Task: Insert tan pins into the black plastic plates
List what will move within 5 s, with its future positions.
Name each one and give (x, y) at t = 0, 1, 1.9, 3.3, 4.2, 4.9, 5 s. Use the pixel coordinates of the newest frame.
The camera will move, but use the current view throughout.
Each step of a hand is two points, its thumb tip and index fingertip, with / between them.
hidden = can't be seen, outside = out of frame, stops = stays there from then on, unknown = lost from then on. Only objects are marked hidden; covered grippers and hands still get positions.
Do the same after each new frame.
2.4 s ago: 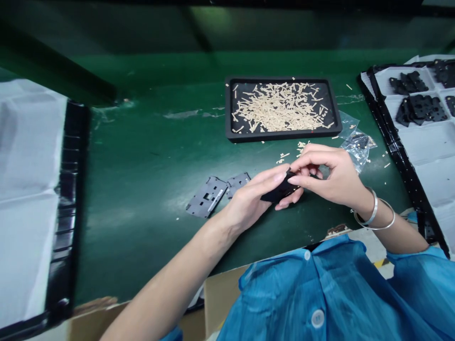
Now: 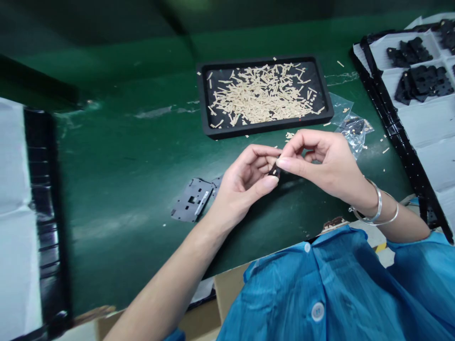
black plastic plate: (274, 170) (259, 161) hidden (231, 17) (243, 11) stops
small black adhesive piece: hidden hidden hidden hidden (328, 176) (307, 193) (307, 193)
left hand: (276, 182)/(281, 158) (282, 179)/(258, 153) (218, 166)/(237, 141) (224, 134)/(232, 112) (267, 158)/(275, 157) (297, 194)/(298, 203) (296, 196)/(294, 203)
right hand: (270, 161)/(285, 168) (258, 183)/(282, 166) (254, 180)/(290, 192) (289, 49)/(286, 41) (332, 176)/(336, 182) (308, 195)/(316, 199) (313, 194)/(315, 198)

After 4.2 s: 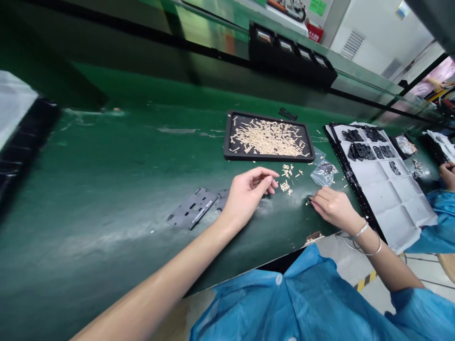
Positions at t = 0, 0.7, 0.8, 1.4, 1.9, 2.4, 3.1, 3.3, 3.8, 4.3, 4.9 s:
small black adhesive piece: (309, 201) (293, 213) (293, 212) (293, 210) (283, 186) (281, 185) (278, 182) (278, 183) (277, 174) (278, 176) (277, 179)
left hand: (274, 178)/(278, 179) (286, 213)/(287, 220) (285, 215)/(284, 219) (287, 210)/(287, 219) (286, 190)/(284, 196) (284, 186)/(279, 196) (275, 185)/(276, 192) (276, 187)/(276, 194) (280, 178)/(279, 184) (279, 181)/(278, 189) (273, 183)/(279, 187)
right hand: (312, 201)/(314, 206) (294, 215)/(300, 218) (298, 214)/(299, 217) (293, 208)/(295, 212) (283, 186)/(284, 190) (278, 180)/(284, 182) (280, 182)/(279, 186) (281, 182)/(279, 188) (291, 169)/(285, 172) (281, 178)/(282, 184) (280, 181)/(276, 183)

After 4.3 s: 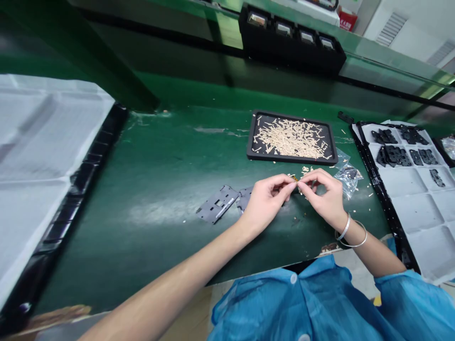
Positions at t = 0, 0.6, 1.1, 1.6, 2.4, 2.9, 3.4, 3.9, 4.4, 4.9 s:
black plastic plate: (245, 197) (245, 197) (245, 197) (245, 197) (245, 197) (245, 197) (245, 197) (245, 197) (260, 191) (301, 179)
small black adhesive piece: (296, 180) (295, 182) (295, 184) (297, 183) (298, 184) (300, 194) (303, 193) (310, 185) (308, 191) (312, 183)
left hand: (297, 185)/(296, 193) (291, 186)/(297, 190) (291, 187)/(295, 193) (293, 186)/(294, 194) (300, 186)/(298, 194) (304, 191)/(292, 203) (310, 199)/(297, 195) (284, 187)/(271, 181) (269, 187)/(253, 185) (308, 188)/(298, 174)
right hand: (300, 182)/(300, 188) (299, 185)/(294, 187) (299, 186)/(293, 188) (303, 183)/(299, 186) (327, 147)/(320, 148) (303, 195)/(302, 199) (302, 196)/(306, 196) (309, 187)/(312, 189) (306, 190)/(309, 192) (311, 183)/(313, 184)

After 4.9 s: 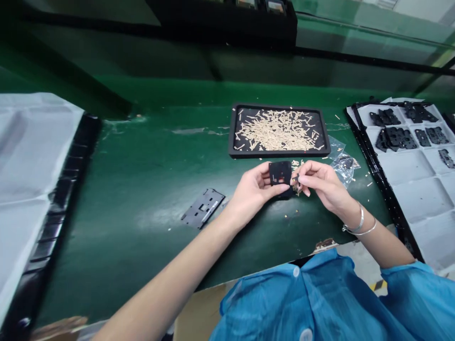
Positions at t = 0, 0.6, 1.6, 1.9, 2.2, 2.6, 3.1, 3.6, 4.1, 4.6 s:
black plastic plate: (281, 178) (272, 177) (269, 179) stops
small black adhesive piece: (298, 180) (291, 188) (289, 188) (288, 187) (287, 188) (288, 187) (288, 187) (288, 187) (288, 187) hidden
left hand: (294, 185)/(285, 170) (282, 175)/(265, 174) (278, 179)/(262, 180) stops
right hand: (295, 181)/(300, 181) (295, 190)/(297, 193) (289, 192)/(296, 196) (286, 192)/(295, 195) (286, 191)/(295, 194) (287, 191)/(295, 194) (286, 191)/(295, 193) (286, 190)/(294, 193) (286, 189)/(294, 192) (282, 187)/(291, 189)

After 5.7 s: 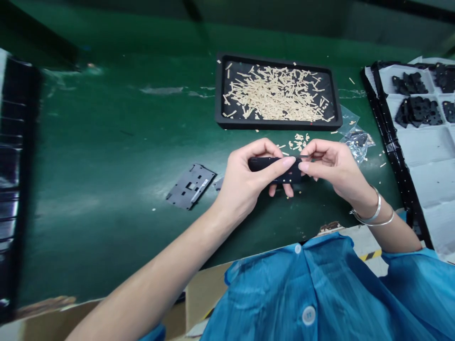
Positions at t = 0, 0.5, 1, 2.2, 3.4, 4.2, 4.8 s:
black plastic plate: (276, 170) (270, 167) (270, 173) (268, 165) (279, 171) (277, 146) (275, 145)
left hand: (300, 160)/(282, 166) (291, 155)/(274, 167) (292, 163)/(281, 175) (285, 150)/(270, 163) (298, 157)/(281, 171) (290, 147)/(278, 135) (288, 147)/(274, 137)
right hand: (291, 170)/(303, 164) (297, 158)/(302, 161) (298, 158)/(298, 165) (293, 154)/(298, 158) (286, 165)/(302, 164) (297, 163)/(300, 170) (300, 159)/(304, 168)

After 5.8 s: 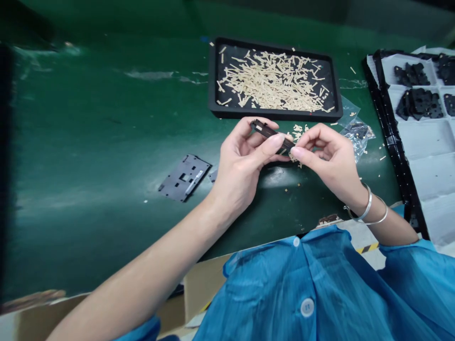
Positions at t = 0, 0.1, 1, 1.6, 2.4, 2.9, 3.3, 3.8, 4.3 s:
left hand: (289, 135)/(276, 131) (286, 132)/(277, 132) (272, 124)/(279, 134) (273, 122)/(275, 135) (272, 120)/(274, 135) (270, 119)/(277, 135) (272, 123)/(287, 140) (271, 116)/(283, 132) (303, 148)/(289, 144)
right hand: (287, 150)/(298, 152) (290, 146)/(298, 150) (287, 147)/(301, 153) (287, 149)/(301, 152) (286, 147)/(300, 151) (287, 147)/(299, 151) (285, 150)/(297, 147) (284, 165)/(295, 153) (282, 168)/(300, 157)

